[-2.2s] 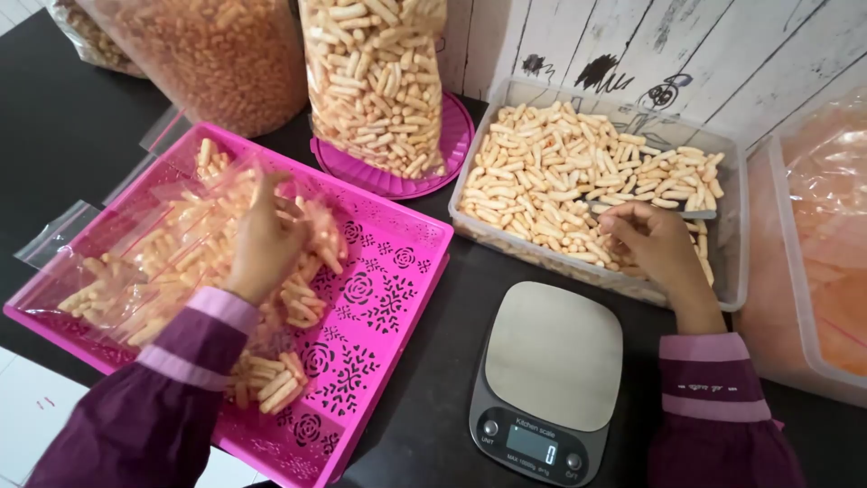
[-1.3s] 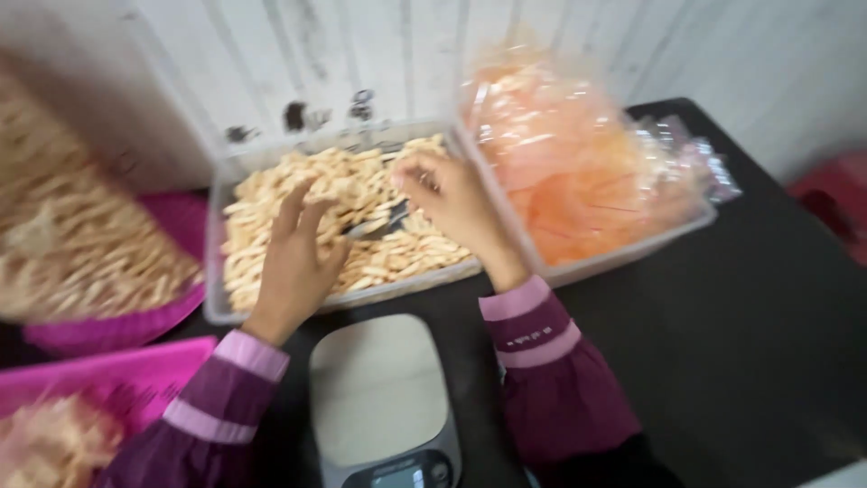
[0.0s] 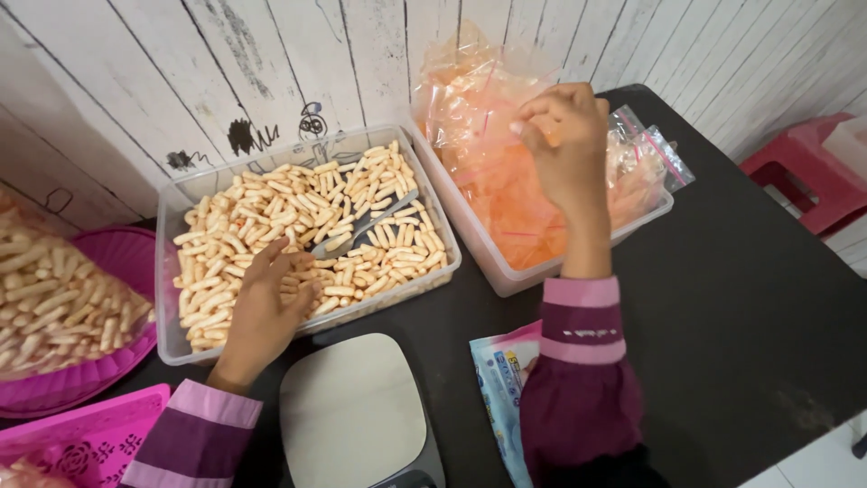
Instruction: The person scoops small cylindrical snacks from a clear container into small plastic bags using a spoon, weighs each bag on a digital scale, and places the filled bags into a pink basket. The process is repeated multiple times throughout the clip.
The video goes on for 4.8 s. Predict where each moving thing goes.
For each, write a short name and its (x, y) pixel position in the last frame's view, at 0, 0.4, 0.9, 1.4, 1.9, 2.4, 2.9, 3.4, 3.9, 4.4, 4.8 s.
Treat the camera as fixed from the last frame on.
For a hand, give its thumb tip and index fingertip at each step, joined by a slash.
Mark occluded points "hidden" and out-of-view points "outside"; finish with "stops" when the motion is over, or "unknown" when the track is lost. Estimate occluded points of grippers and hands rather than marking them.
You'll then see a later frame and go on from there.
small clear zip bag: (508, 136) (325, 232) (341, 275) (323, 275) (303, 215) (292, 255) (279, 257) (299, 252) (298, 280) (239, 260) (211, 263)
small clear zip bag: (512, 131) (332, 209) (501, 112) hidden hidden hidden hidden hidden hidden hidden hidden
left hand: (315, 283)/(311, 259) (304, 264)/(273, 217) (314, 261)/(308, 249) (292, 253)/(291, 247) (236, 263)/(225, 233) (314, 270)/(297, 250) (259, 264)/(266, 262) (283, 270)/(280, 272) (337, 284)/(303, 226) (276, 249)/(235, 234) (251, 239)/(206, 228)
right hand: (516, 121)/(518, 125) (356, 205)/(353, 196) (521, 133)/(530, 105) (327, 293)/(309, 233) (339, 201)/(343, 199) (280, 251)/(290, 252) (310, 263)/(293, 265) (325, 260)/(315, 263) (306, 274)/(297, 273) (307, 219)/(303, 214) (389, 207)/(390, 213)

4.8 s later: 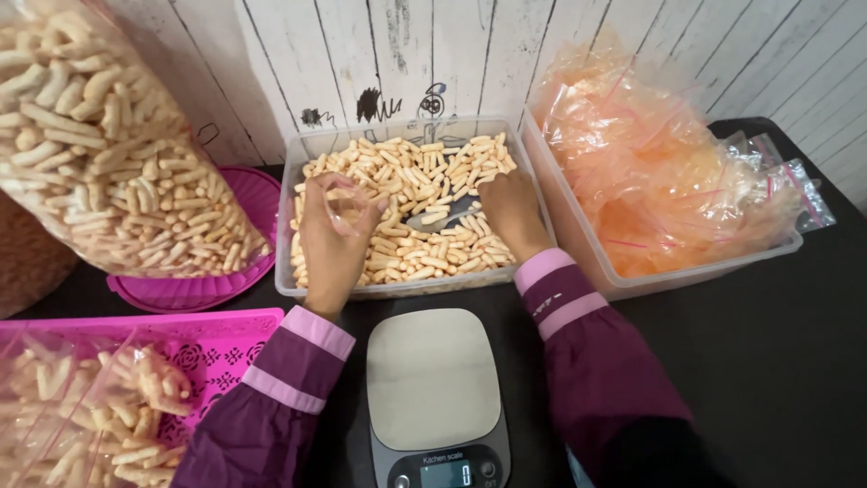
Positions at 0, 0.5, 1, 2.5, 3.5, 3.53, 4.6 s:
metal spoon: (463, 207) (492, 192) (475, 202) (468, 185) (408, 207) (408, 205) (481, 190)
small clear zip bag: (348, 210) (381, 218) (369, 214) (362, 205) (392, 224) (391, 224) (376, 215)
left hand: (386, 196)/(350, 178) (402, 227)/(377, 200) (388, 222)/(365, 194) (393, 201)/(359, 175) (420, 239)/(399, 207) (420, 235)/(397, 204) (402, 228)/(382, 190)
right hand: (490, 195)/(488, 201) (506, 145)/(500, 161) (494, 167)/(486, 181) (501, 154)/(493, 153) (417, 195)/(407, 173) (428, 190)/(419, 166) (530, 159)/(525, 148)

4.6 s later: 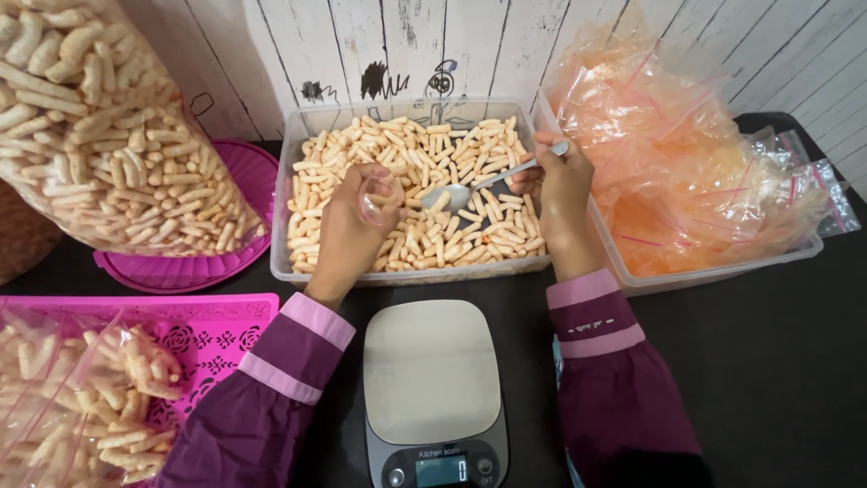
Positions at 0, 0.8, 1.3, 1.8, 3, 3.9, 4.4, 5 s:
metal spoon: (490, 179) (521, 138) (482, 183) (487, 172) (486, 148) (487, 208) stops
small clear zip bag: (381, 201) (385, 205) (374, 194) (372, 199) (384, 204) (417, 223) (414, 227) (431, 352)
left hand: (408, 216)/(388, 175) (423, 210)/(409, 166) (400, 195)/(394, 157) (403, 201)/(382, 157) (422, 210)/(396, 167) (403, 191)/(394, 162) (396, 195)/(392, 178) (409, 315)/(419, 301)
right hand: (544, 149)/(540, 137) (591, 118)/(583, 100) (519, 154)/(514, 145) (540, 144)/(537, 133) (540, 124)/(542, 101) (424, 196)/(430, 187) (426, 210)/(428, 199) (444, 309)/(433, 308)

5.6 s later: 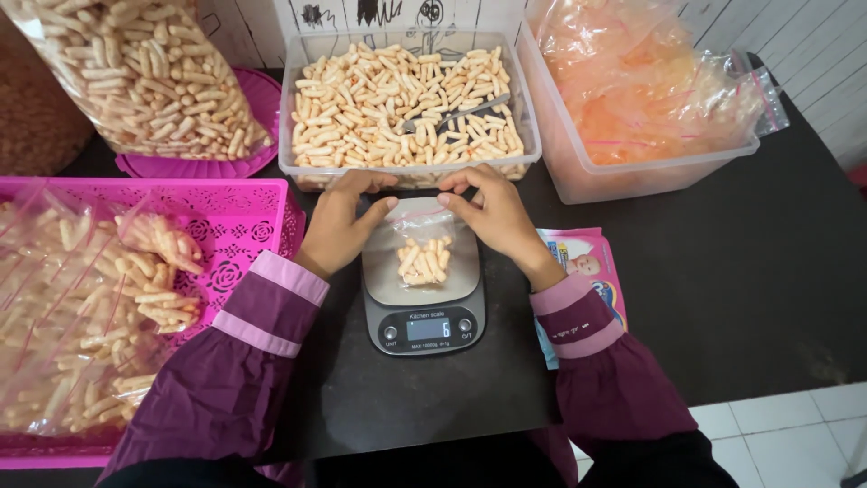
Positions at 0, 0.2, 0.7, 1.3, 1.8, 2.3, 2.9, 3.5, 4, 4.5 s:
metal spoon: (457, 114) (457, 114) (457, 114) (455, 119) (455, 122) (497, 30) (511, 7) (483, 33) (503, 17) (497, 24)
small clear zip bag: (423, 251) (423, 251) (423, 251) (409, 102) (396, 68) (396, 84) (404, 86) (401, 91) stops
left hand: (397, 198)/(395, 181) (399, 204)/(399, 183) (397, 205)/(398, 182) (422, 135)/(417, 117) (397, 81)/(397, 82) (397, 89)/(395, 88) (413, 101)/(403, 106) (411, 103)/(403, 98) (416, 116)/(405, 99) (418, 106)/(407, 97)
right hand: (444, 198)/(442, 185) (442, 194)/(441, 182) (432, 202)/(432, 188) (433, 69)/(435, 58) (486, 112)/(473, 110) outside outside outside outside outside

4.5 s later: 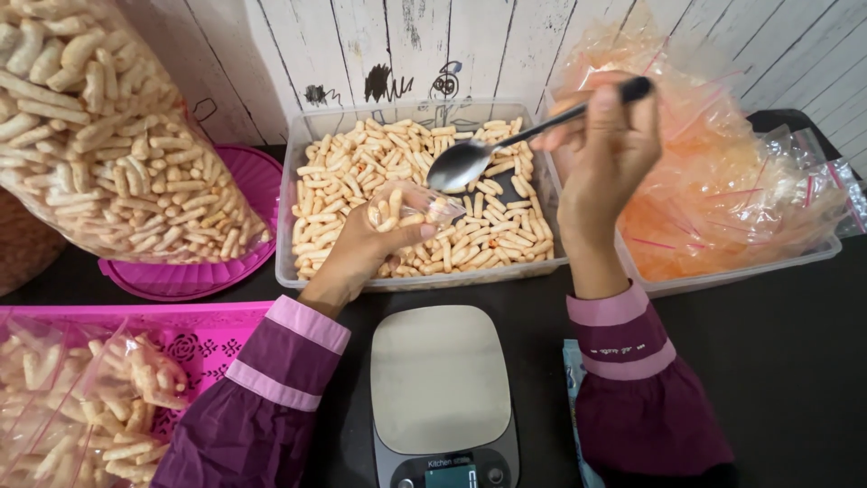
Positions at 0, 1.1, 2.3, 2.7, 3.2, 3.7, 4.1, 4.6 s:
metal spoon: (531, 133) (505, 153) (489, 172) (498, 163) (463, 196) (461, 191) stops
small clear zip bag: (410, 211) (407, 208) (405, 217) (392, 199) (404, 197) (419, 272) (438, 402) (437, 404)
left hand: (436, 229)/(423, 217) (428, 221)/(418, 225) (412, 219)/(410, 212) (390, 200)/(394, 201) (374, 174)/(410, 172) (399, 255)/(408, 248) (401, 371)/(417, 358) (401, 361)/(394, 313)
right hand: (605, 90)/(595, 90) (548, 100)/(540, 107) (538, 127)/(539, 121) (550, 139)/(555, 130) (484, 158)/(498, 130) (440, 251)/(434, 240) (456, 352)/(443, 342) (475, 336)/(473, 313)

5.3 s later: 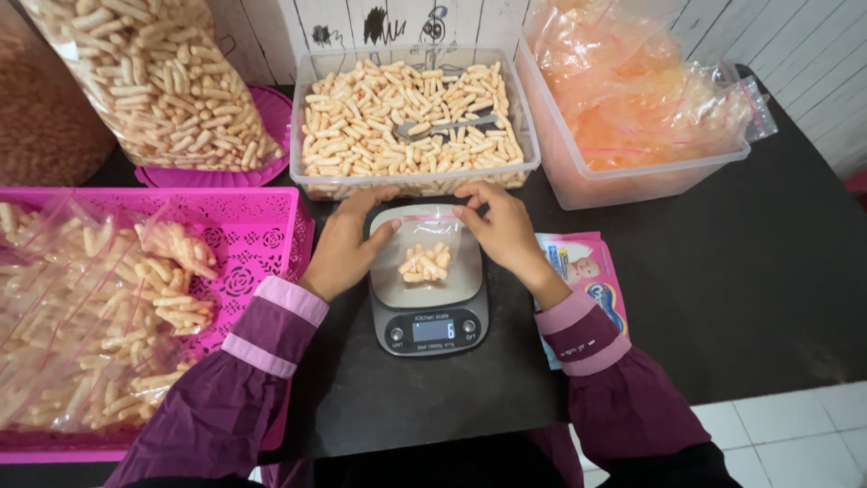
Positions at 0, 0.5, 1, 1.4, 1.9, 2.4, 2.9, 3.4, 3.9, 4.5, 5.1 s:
small clear zip bag: (424, 253) (427, 253) (409, 159) (300, 191) (100, 353) (89, 352) hidden hidden hidden hidden hidden
small clear zip bag: hidden hidden hidden hidden hidden hidden hidden hidden (619, 20) (422, 95) (403, 114)
left hand: (398, 221)/(397, 191) (409, 237)/(417, 195) (404, 160)/(405, 155) (307, 178)/(308, 180) (72, 345)/(77, 347) (40, 313)/outside (398, 121)/(395, 97) (424, 142)/(425, 127) (427, 135)/(428, 124) (404, 121)/(401, 122) (425, 134)/(417, 129)
right hand: (458, 208)/(457, 193) (440, 222)/(440, 215) (418, 167)/(417, 154) (390, 150)/(388, 140) (405, 140)/(407, 142) (417, 128)/(417, 134) (532, 57)/(532, 49) (646, 87)/(639, 63) (647, 11)/(642, 17) (466, 100)/(475, 88) (409, 118)/(409, 108)

